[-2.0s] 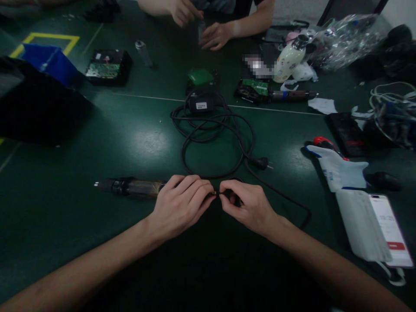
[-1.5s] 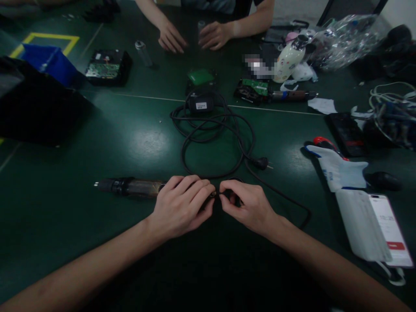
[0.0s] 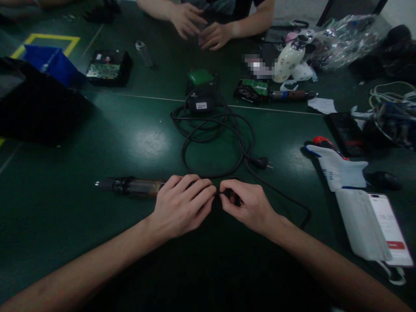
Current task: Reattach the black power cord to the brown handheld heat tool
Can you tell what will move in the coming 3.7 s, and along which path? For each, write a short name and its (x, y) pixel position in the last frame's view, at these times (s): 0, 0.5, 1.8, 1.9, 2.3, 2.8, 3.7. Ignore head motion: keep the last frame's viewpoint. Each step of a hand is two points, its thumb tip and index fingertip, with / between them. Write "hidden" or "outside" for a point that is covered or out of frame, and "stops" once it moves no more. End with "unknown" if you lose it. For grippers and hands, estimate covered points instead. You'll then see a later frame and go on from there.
right hand: (223, 196)/(220, 193) (224, 196)/(220, 193) (223, 196)/(220, 193) (223, 196)/(220, 193) (223, 196)/(220, 193) (223, 196)/(220, 192) (227, 205)/(220, 196)

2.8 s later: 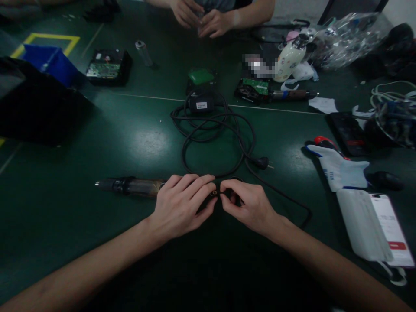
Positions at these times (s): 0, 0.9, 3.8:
brown handheld heat tool: (151, 187) (152, 191) (31, 205)
black power cord: (239, 158) (240, 157) (194, 152)
left hand: (213, 197)/(214, 188) (207, 198)/(216, 192) (110, 159)/(101, 156)
right hand: (223, 196)/(220, 192) (227, 205)/(220, 196) unknown

